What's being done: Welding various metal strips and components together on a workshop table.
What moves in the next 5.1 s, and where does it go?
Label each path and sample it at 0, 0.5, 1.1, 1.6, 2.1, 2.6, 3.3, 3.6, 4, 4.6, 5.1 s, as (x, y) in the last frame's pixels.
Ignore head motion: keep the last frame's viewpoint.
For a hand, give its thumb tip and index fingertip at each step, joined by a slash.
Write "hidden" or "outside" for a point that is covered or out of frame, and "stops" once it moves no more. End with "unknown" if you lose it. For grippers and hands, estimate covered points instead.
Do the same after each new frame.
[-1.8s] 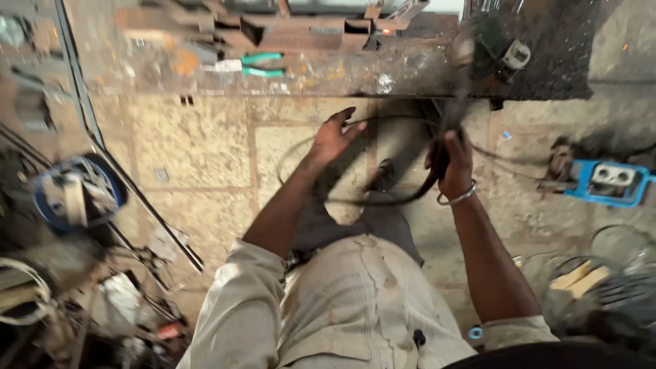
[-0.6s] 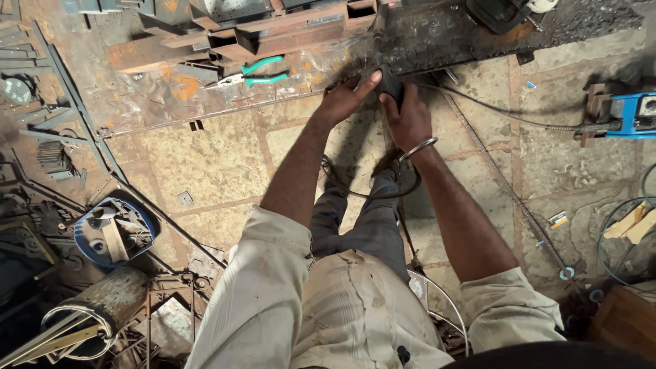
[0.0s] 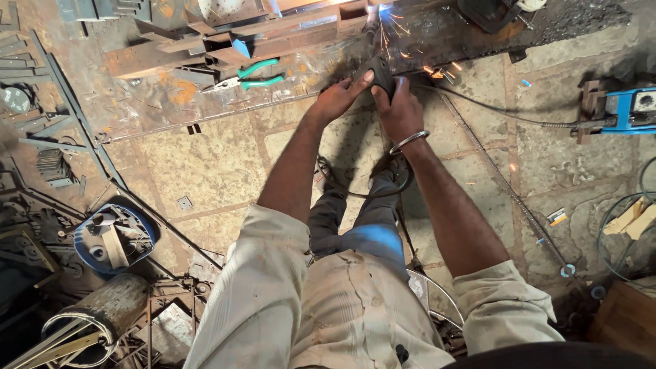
black welding torch with cable: (380, 68) (383, 65) (392, 75) (388, 68) (388, 67) (388, 68) (388, 67) (388, 68) (388, 67) (393, 69) (521, 91)
left hand: (369, 79)/(346, 79) (370, 81)/(349, 81) (377, 88)/(355, 80) (374, 84)/(359, 83) (372, 85)/(356, 83) (372, 87)/(352, 86) (373, 88)/(355, 83) (374, 86)/(365, 94) (375, 87)/(359, 98) (374, 88)/(361, 85) (364, 97)/(347, 79)
right hand: (374, 86)/(392, 81) (378, 84)/(394, 83) (384, 92)/(395, 90) (383, 84)/(392, 92) (382, 84)/(391, 92) (382, 86)/(391, 90) (381, 85)/(391, 89) (381, 86)/(393, 87) (382, 85)/(392, 91) (386, 86)/(393, 84) (512, 114)/(497, 122)

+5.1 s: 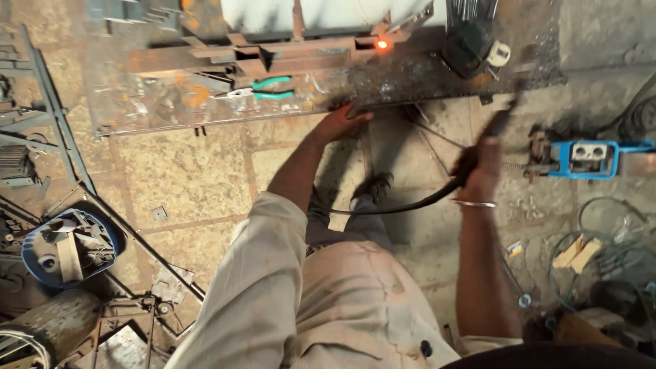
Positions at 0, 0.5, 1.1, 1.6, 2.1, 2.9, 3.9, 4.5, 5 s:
black welding torch with cable: (496, 125) (641, 123) outside outside outside outside stops
short flat steel strip: hidden hidden hidden hidden hidden hidden hidden (471, 13) (312, 160)
left hand: (367, 118)/(349, 103) (302, 161)/(295, 152) (228, 159)/(224, 153) (115, 92)/(118, 84) (125, 39)/(142, 39) (139, 43)/(147, 41) (201, 55)/(205, 40) (176, 69)/(184, 51) (172, 53)/(163, 45)
right hand: (494, 138)/(481, 145) outside/(615, 145) outside outside outside (165, 182)/(188, 177) (486, 41)/(492, 39) (472, 25)/(480, 32) (289, 169)/(291, 164)

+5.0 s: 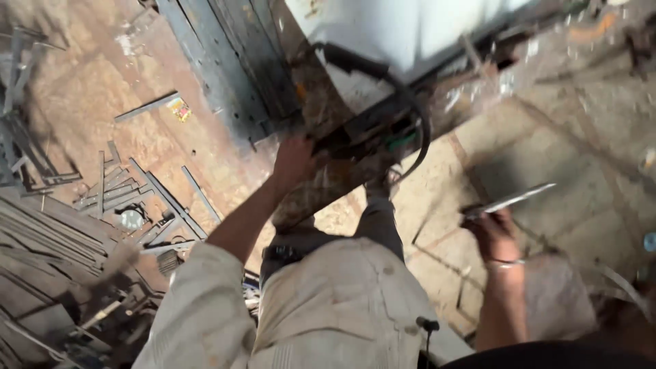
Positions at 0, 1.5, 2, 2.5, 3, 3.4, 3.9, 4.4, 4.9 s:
black welding torch with cable: (346, 60) (346, 60) (346, 60) (346, 60) (346, 60) (346, 60) (346, 60) (346, 60) (350, 48)
short flat steel strip: (507, 201) (353, 137) (352, 135) (354, 180) (361, 132) (361, 122) (360, 121) (359, 121) (353, 123)
left hand: (327, 156)/(311, 151) (347, 115)/(347, 106) (351, 131)/(355, 113) (356, 134)/(352, 122) (354, 135)/(358, 115) (357, 134)/(360, 116) (355, 133)/(357, 116) (358, 131)/(359, 115) (353, 135)/(362, 106)
right hand: (485, 215)/(485, 210) (332, 157)/(347, 138) (334, 159)/(339, 143) (362, 195)/(368, 173) (354, 140)/(361, 122) (362, 130)/(350, 109) (363, 125)/(357, 110) (360, 131)/(355, 102) (355, 61)/(372, 41)

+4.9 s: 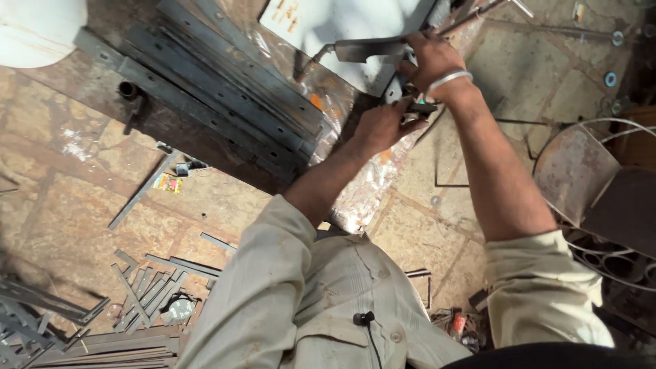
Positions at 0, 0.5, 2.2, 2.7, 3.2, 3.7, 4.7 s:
black welding torch with cable: (359, 49) (383, 29) (411, 184) (409, 179) (408, 178) (408, 178) (441, 167)
short flat steel strip: (414, 116) (426, 111) hidden hidden hidden hidden (410, 91)
right hand: (400, 60)/(407, 35) (421, 48)/(431, 37) (416, 196)/(401, 201) (416, 190)/(400, 195) (413, 187)/(401, 195) (414, 190)/(402, 188) (432, 181)/(452, 178)

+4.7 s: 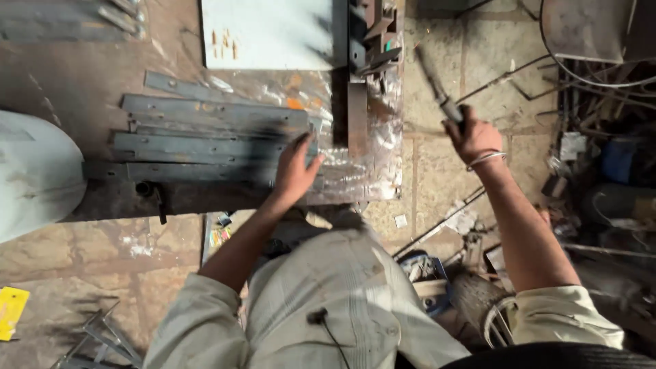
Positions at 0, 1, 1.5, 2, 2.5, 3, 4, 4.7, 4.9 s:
black welding torch with cable: (447, 105) (359, 149) (350, 125) (343, 113) (343, 114) (343, 115) (346, 118) stops
left hand: (323, 158)/(312, 134) (331, 110)/(340, 117) (337, 112)/(349, 122) (330, 99)/(328, 130) (331, 101)/(335, 129) (332, 101)/(334, 128) (334, 105)/(348, 123) (339, 106)/(342, 121) (338, 105)/(345, 114)
right hand: (445, 123)/(462, 108) (365, 159)/(362, 152) (345, 139)/(361, 134) (338, 128)/(357, 126) (337, 129)/(354, 129) (338, 130)/(355, 128) (338, 132)/(353, 134) (344, 132)/(355, 129) (345, 132)/(356, 131)

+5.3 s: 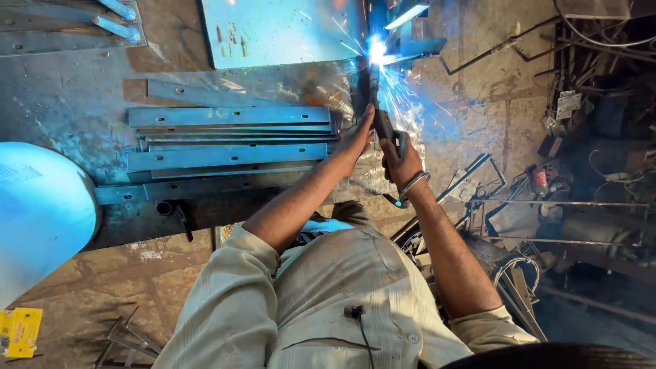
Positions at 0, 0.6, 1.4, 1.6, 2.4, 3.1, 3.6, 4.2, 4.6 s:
left hand: (370, 111)/(371, 115) (373, 111)/(374, 118) (374, 112)/(379, 130) (374, 111)/(377, 137) (372, 112)/(376, 126) (373, 112)/(377, 127) (371, 112)/(373, 121) stops

